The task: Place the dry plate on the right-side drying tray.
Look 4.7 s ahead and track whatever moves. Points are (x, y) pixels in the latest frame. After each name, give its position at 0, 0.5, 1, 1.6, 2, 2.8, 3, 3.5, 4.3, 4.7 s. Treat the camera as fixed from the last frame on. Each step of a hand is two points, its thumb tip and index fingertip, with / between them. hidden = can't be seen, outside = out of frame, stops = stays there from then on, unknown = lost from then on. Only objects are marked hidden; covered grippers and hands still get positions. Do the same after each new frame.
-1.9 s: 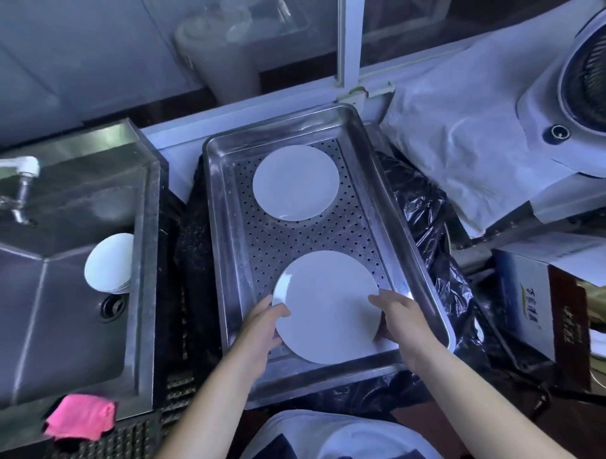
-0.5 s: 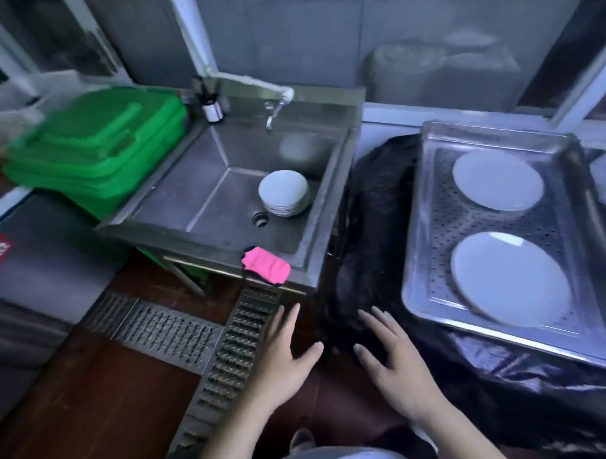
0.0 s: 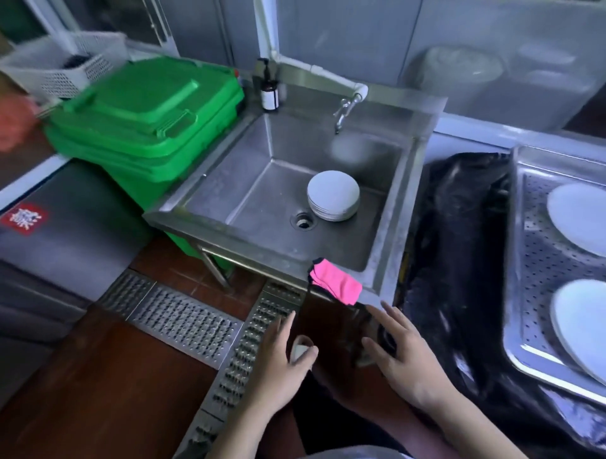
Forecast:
white round plate: (333, 191) (333, 191) (333, 191) (332, 189) (335, 178) (353, 98) (359, 79) (354, 63) (309, 170) (287, 180)
left hand: (312, 338)/(290, 301) (253, 218)/(243, 196) (300, 178)/(297, 175) (319, 177)/(318, 181) (317, 168)/(320, 168) (314, 111)/(315, 80) (312, 93)/(312, 52) (295, 72)/(313, 6) (278, 187)/(287, 175) (257, 199)/(266, 188)
right hand: (361, 332)/(363, 297) (321, 213)/(328, 200) (341, 196)/(348, 201) (349, 191)/(351, 200) (353, 188)/(354, 190) (363, 129)/(385, 112) (367, 122)/(383, 98) (370, 106)/(363, 94) (357, 200)/(370, 192) (315, 306)/(322, 280)

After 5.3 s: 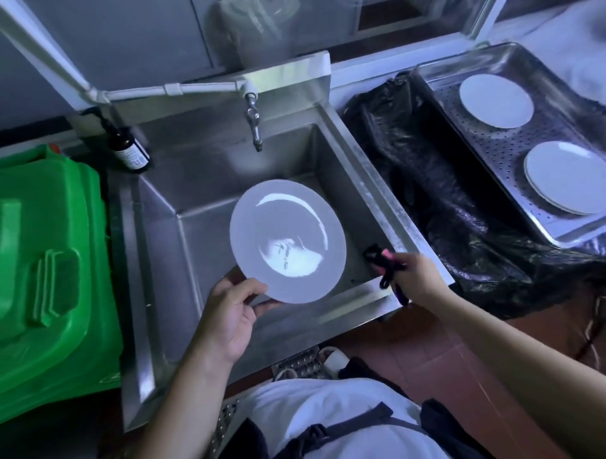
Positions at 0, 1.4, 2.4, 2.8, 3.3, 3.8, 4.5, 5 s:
white round plate: (288, 241) (259, 259) (249, 267) (231, 260) (250, 257) (272, 281) (234, 257) (243, 259)
pink cloth with black trim: (386, 267) (237, 244) (331, 190) (250, 257) (282, 342) (280, 232) (304, 270) (302, 318)
left hand: (266, 286)/(269, 264) (237, 306)/(238, 234) (219, 307)/(232, 254) (208, 300)/(224, 260) (219, 299)/(232, 252) (228, 314)/(251, 266) (208, 308)/(216, 249) (212, 299)/(224, 244)
right hand: (394, 272)/(382, 273) (250, 250)/(217, 243) (343, 205)/(309, 184) (267, 279)/(231, 247) (326, 322)/(264, 333) (276, 284)/(262, 236) (295, 303)/(292, 268) (304, 309)/(278, 286)

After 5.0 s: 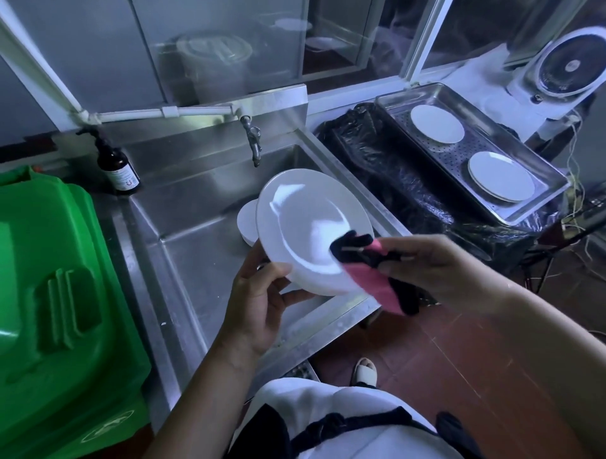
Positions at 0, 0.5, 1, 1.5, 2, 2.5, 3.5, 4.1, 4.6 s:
white round plate: (314, 232) (330, 250) (316, 246) (337, 208) (373, 210) (411, 186) (402, 175) (386, 174) (416, 137)
pink cloth with black trim: (377, 271) (349, 268) (337, 256) (384, 221) (396, 228) (396, 168) (393, 217) (429, 208) (423, 144)
left hand: (294, 269)/(290, 224) (309, 269)/(314, 247) (310, 249)/(308, 250) (312, 208)/(282, 199) (365, 238)/(342, 195) (412, 219)/(387, 168) (402, 188)/(363, 177) (364, 193)/(367, 160) (410, 164)/(398, 129)
right hand: (378, 263)/(358, 244) (347, 301)/(338, 266) (347, 275)/(343, 271) (378, 213)/(366, 222) (385, 221)/(378, 223) (392, 161)/(389, 167) (418, 217)/(393, 233) (427, 207)/(433, 190) (445, 167)/(413, 148)

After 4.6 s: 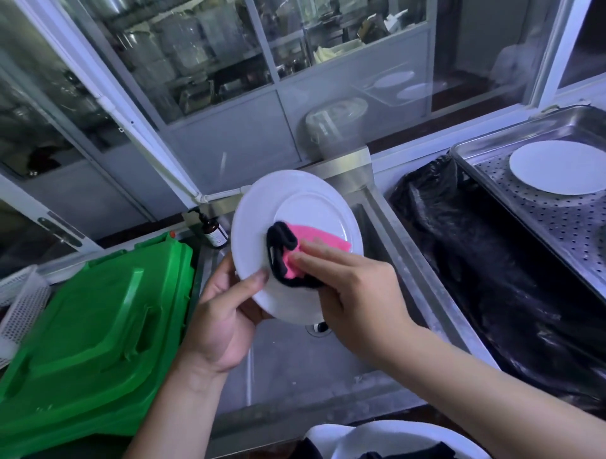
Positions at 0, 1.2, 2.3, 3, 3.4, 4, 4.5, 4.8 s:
white round plate: (296, 246) (272, 265) (299, 279) (274, 303) (259, 320) (273, 329) (270, 330) (242, 335)
pink cloth with black trim: (303, 253) (325, 277) (340, 315) (291, 290) (280, 311) (324, 339) (321, 384) (324, 319)
left hand: (272, 277)/(272, 239) (252, 302)/(246, 257) (304, 302)/(300, 277) (254, 300)/(264, 288) (251, 314)/(258, 307) (242, 294)/(247, 291) (222, 341)/(236, 295) (214, 356)/(231, 308)
right hand: (333, 278)/(293, 256) (347, 306)/(320, 272) (343, 316)/(324, 304) (304, 305)/(282, 288) (285, 331)/(268, 315) (318, 329)/(310, 309) (315, 356)/(316, 344) (330, 319)/(317, 300)

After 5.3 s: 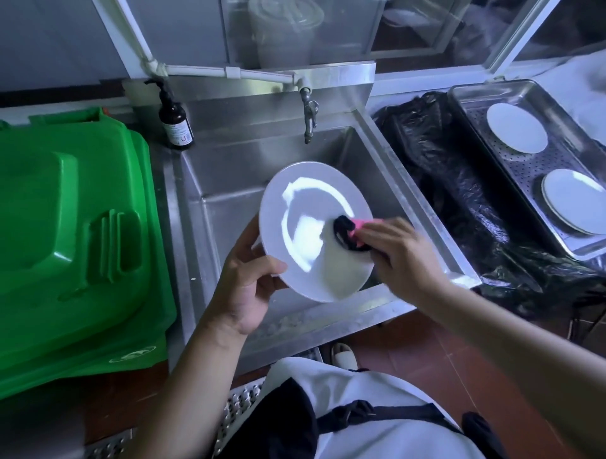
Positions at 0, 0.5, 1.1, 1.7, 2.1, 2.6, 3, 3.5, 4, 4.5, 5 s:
white round plate: (317, 231) (331, 248) (313, 234) (338, 251) (319, 248) (291, 267) (299, 258) (398, 264) (465, 282) (512, 272) (525, 218)
pink cloth with black trim: (355, 233) (389, 223) (366, 295) (290, 245) (301, 311) (443, 302) (426, 286) (427, 289) stops
left hand: (286, 271)/(285, 213) (288, 284)/(292, 221) (269, 278)/(268, 215) (295, 287)/(291, 226) (269, 280)/(273, 244) (273, 293)/(273, 273) (294, 299)/(286, 269) (433, 295)/(429, 262) (566, 309)/(553, 279) (590, 236)/(585, 233) (575, 171)/(589, 165)
right hand: (371, 252)/(350, 242) (387, 219)/(380, 197) (364, 292)/(342, 277) (290, 255)/(269, 233) (306, 323)/(285, 311) (445, 300)/(435, 295) (411, 311)/(414, 302) (530, 257)/(506, 260) outside outside outside

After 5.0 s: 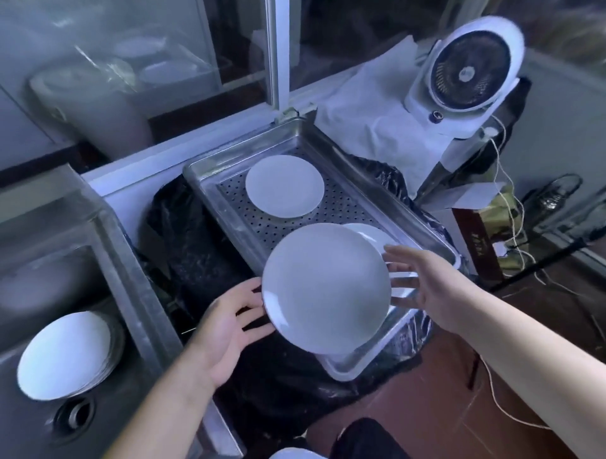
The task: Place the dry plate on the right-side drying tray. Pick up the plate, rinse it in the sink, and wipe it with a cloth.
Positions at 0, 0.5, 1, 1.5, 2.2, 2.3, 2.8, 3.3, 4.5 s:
white round plate: (326, 289) (289, 218) (275, 205) (274, 202) (284, 174) (284, 174) (284, 174) hidden hidden
white round plate: (64, 355) (64, 355) (64, 355) (64, 355) (64, 355) (64, 355) (64, 355) (64, 355) (48, 360)
left hand: (260, 299)/(279, 281) (279, 200)/(282, 194) (275, 185)/(270, 183) (282, 183)/(260, 180) (217, 457)/(156, 427) outside outside outside outside
right hand: (381, 247)/(372, 259) (332, 161)/(329, 169) (311, 154)/(310, 162) (310, 157)/(313, 166) (246, 445)/(226, 368) outside/(206, 454) outside (47, 400)/(70, 369) (82, 342)/(85, 348)

